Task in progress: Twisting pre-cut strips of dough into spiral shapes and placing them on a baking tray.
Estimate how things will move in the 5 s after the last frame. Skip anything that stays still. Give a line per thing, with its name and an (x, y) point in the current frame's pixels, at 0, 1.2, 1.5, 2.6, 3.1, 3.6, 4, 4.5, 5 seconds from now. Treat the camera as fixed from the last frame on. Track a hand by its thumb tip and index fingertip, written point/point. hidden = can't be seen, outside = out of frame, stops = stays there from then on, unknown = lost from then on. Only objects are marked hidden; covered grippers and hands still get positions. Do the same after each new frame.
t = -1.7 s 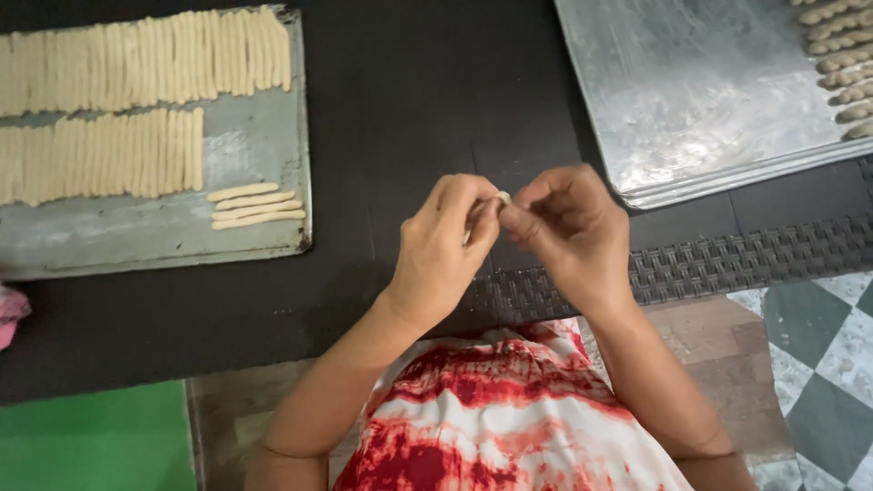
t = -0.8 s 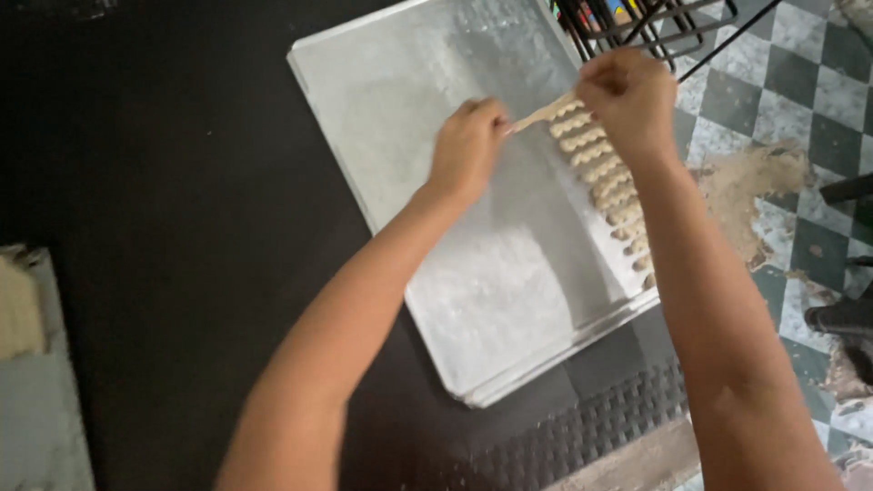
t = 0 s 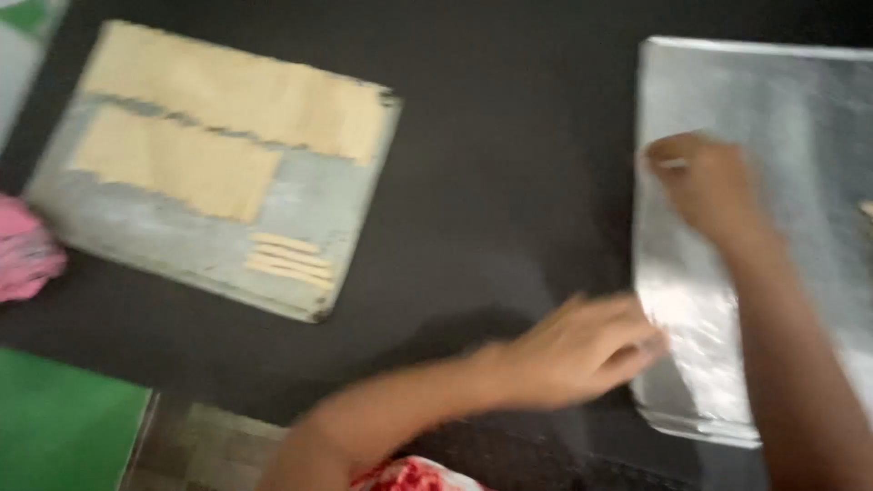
dough strip: (371, 127) (371, 127) (376, 131) (464, 353) (495, 401) (477, 465) (472, 481) (523, 372) (527, 356)
left hand: (658, 355)/(651, 352) (232, 343)/(260, 328) (275, 386)/(297, 377) (372, 358)/(389, 354) (304, 334)/(308, 320) (410, 409)/(429, 400) (500, 450)/(490, 442) (437, 292)/(445, 287) (519, 226)/(512, 175)
right hand: (661, 163)/(651, 155) (384, 94)/(382, 91) (383, 107)/(390, 107) (563, 344)/(579, 327) outside (599, 456)/(587, 437) (551, 462)/(531, 413) (642, 445)/(622, 433) (592, 448)/(610, 409)

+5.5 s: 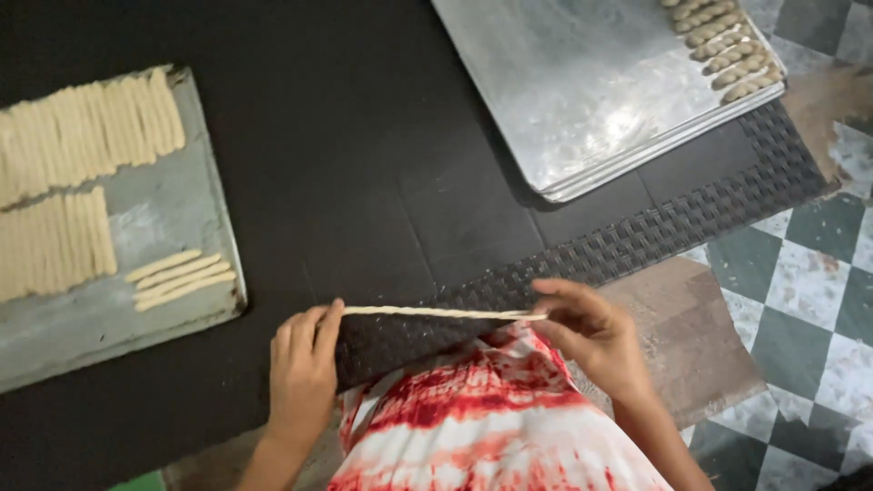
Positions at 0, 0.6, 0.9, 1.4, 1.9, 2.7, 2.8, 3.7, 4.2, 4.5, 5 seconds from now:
dough strip: (439, 312) (432, 190) (457, 210) (414, 247) (421, 236) (563, 184) (600, 163) hidden hidden hidden (654, 132)
dough strip: (157, 113) (157, 113) (157, 113) (157, 113) (157, 113) (157, 113) (157, 113) (157, 113) (157, 113) (157, 113) (103, 111)
dough strip: (169, 109) (169, 109) (169, 109) (169, 109) (169, 109) (169, 109) (169, 109) (169, 109) (169, 109) (196, 106) (108, 86)
left hand: (323, 333)/(337, 304) (367, 90)/(344, 51) (375, 182)/(349, 129) (363, 252)/(364, 239) (418, 236)/(416, 222) (547, 198)/(553, 183) (572, 184)/(580, 173) (493, 290)/(500, 270) (277, 367)/(283, 348) (282, 349)/(292, 332) (205, 322)/(217, 301)
right hand: (539, 327)/(538, 286) (506, 226)/(504, 193) (540, 225)/(548, 189) (464, 236)/(455, 208) (434, 227)/(424, 191) (582, 175)/(577, 172) (636, 153)/(632, 146) (582, 159)/(592, 110) (210, 92)/(192, 89) (185, 88)/(192, 82) (99, 73)/(77, 44)

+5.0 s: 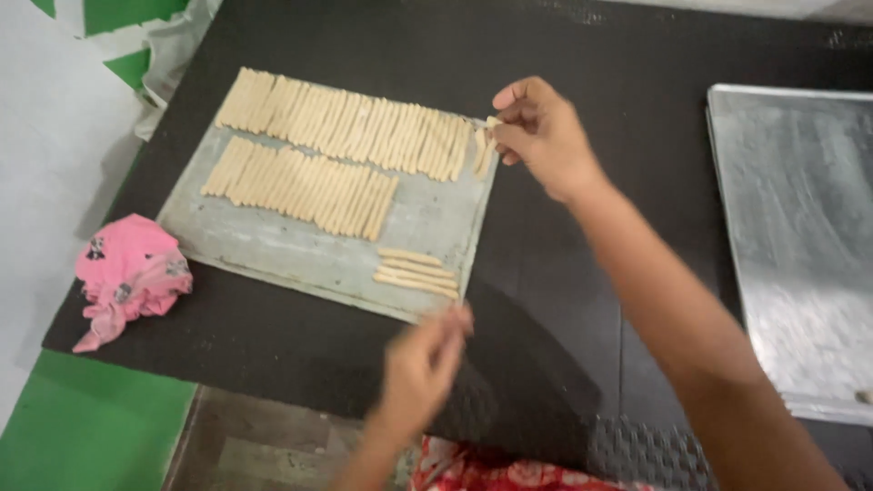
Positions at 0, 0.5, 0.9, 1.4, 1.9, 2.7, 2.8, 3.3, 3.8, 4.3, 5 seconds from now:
dough strip: (480, 153) (596, 349) (553, 352) (627, 390) (637, 403) (696, 404) (705, 400) (690, 361) (655, 332) (637, 337) (638, 310)
dough strip: (491, 139) (644, 292) (672, 234) stops
left hand: (456, 333)/(468, 321) (569, 342)/(577, 336) (547, 364)/(550, 341) (491, 375)/(497, 362) (467, 338)/(468, 327) (623, 353)/(618, 338) (702, 393)/(708, 364) (758, 360)/(753, 354) (544, 263)/(557, 265) (599, 231)/(579, 186) (565, 255)/(583, 237)
right hand: (497, 131)/(501, 110) (682, 281)/(681, 266) (584, 360)/(576, 327) (763, 418)/(762, 413) (854, 473)/(840, 466) (769, 392)/(759, 384) (717, 379)/(740, 352) (657, 353)/(632, 328) (766, 399)/(766, 387) (718, 417)/(727, 380) (705, 381)/(714, 365)

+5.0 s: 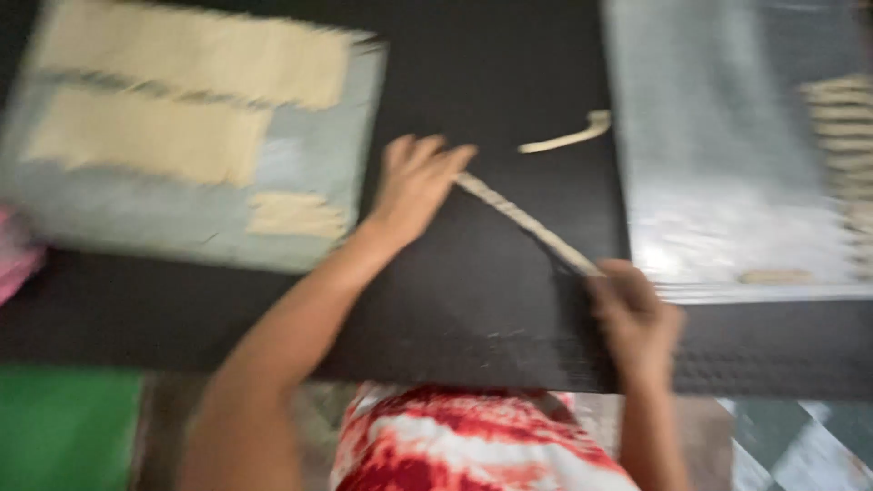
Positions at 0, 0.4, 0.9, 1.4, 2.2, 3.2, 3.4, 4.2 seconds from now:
dough strip: (525, 222) (513, 221) (506, 287) (530, 273) (611, 297) (776, 260) stops
dough strip: (566, 138) (566, 138) (566, 138) (566, 138) (566, 138) (566, 138) (566, 137) (533, 320)
left hand: (454, 174)/(470, 152) (505, 124)/(489, 84) (409, 275)/(419, 250) (521, 270)/(531, 266) (630, 308)/(639, 284) (676, 229)/(693, 197) (538, 166)/(545, 130) (349, 284)/(354, 276)
right hand: (598, 283)/(606, 267) (578, 289)/(572, 261) (599, 313)/(615, 285) (547, 277)/(556, 241) (630, 284)/(605, 287) (800, 224)/(790, 221) (645, 143)/(622, 129) (743, 376)/(739, 362)

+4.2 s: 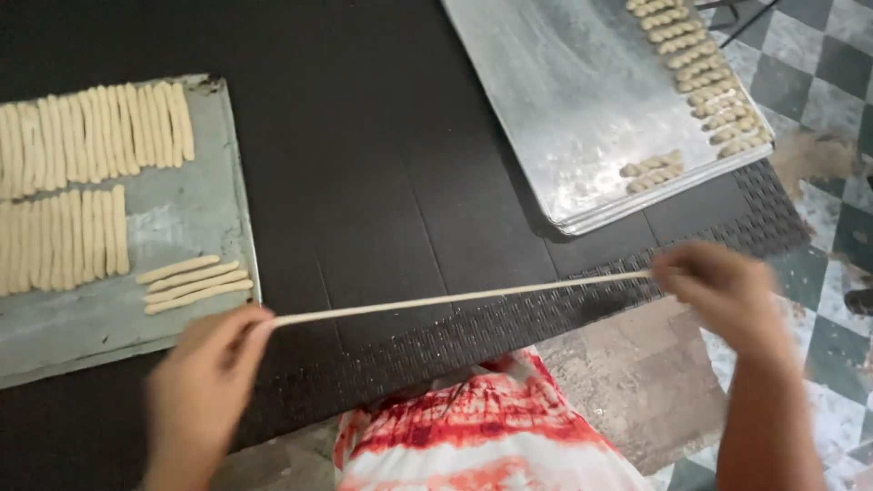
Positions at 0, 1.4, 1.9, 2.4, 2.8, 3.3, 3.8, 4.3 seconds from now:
dough strip: (461, 296) (436, 210) (460, 219) (458, 227) (455, 325) (454, 211) (462, 252) (433, 269)
left hand: (264, 330)/(267, 320) (445, 220)/(440, 227) (351, 207)/(358, 202) (405, 155)/(378, 110) (344, 342)/(350, 314) (364, 175)/(375, 154) (385, 263)/(360, 207) (395, 270)/(401, 259)
right hand: (660, 276)/(653, 265) (457, 246)/(445, 217) (554, 231)/(562, 233) (538, 256)/(532, 220) (548, 344)/(550, 318) (533, 245)/(533, 224) (562, 257)/(565, 222) (466, 254)/(453, 221)

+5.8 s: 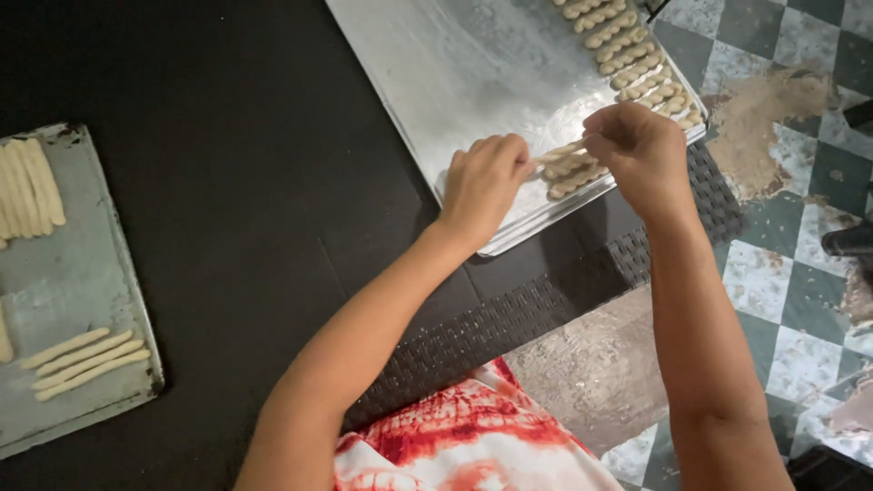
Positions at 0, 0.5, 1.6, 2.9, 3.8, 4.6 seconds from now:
dough strip: (65, 348) (65, 348) (65, 348) (326, 304) (288, 314) (283, 279)
left hand: (531, 168)/(519, 166) (511, 227)/(511, 203) (155, 427)/(159, 408) (251, 362)/(260, 348) (104, 436)/(100, 453) (71, 378)/(84, 375)
right hand: (585, 143)/(584, 126) (561, 125)/(552, 105) (95, 326)/(81, 317) (391, 262)/(380, 243) (462, 218)/(454, 220) (468, 197)/(468, 195)

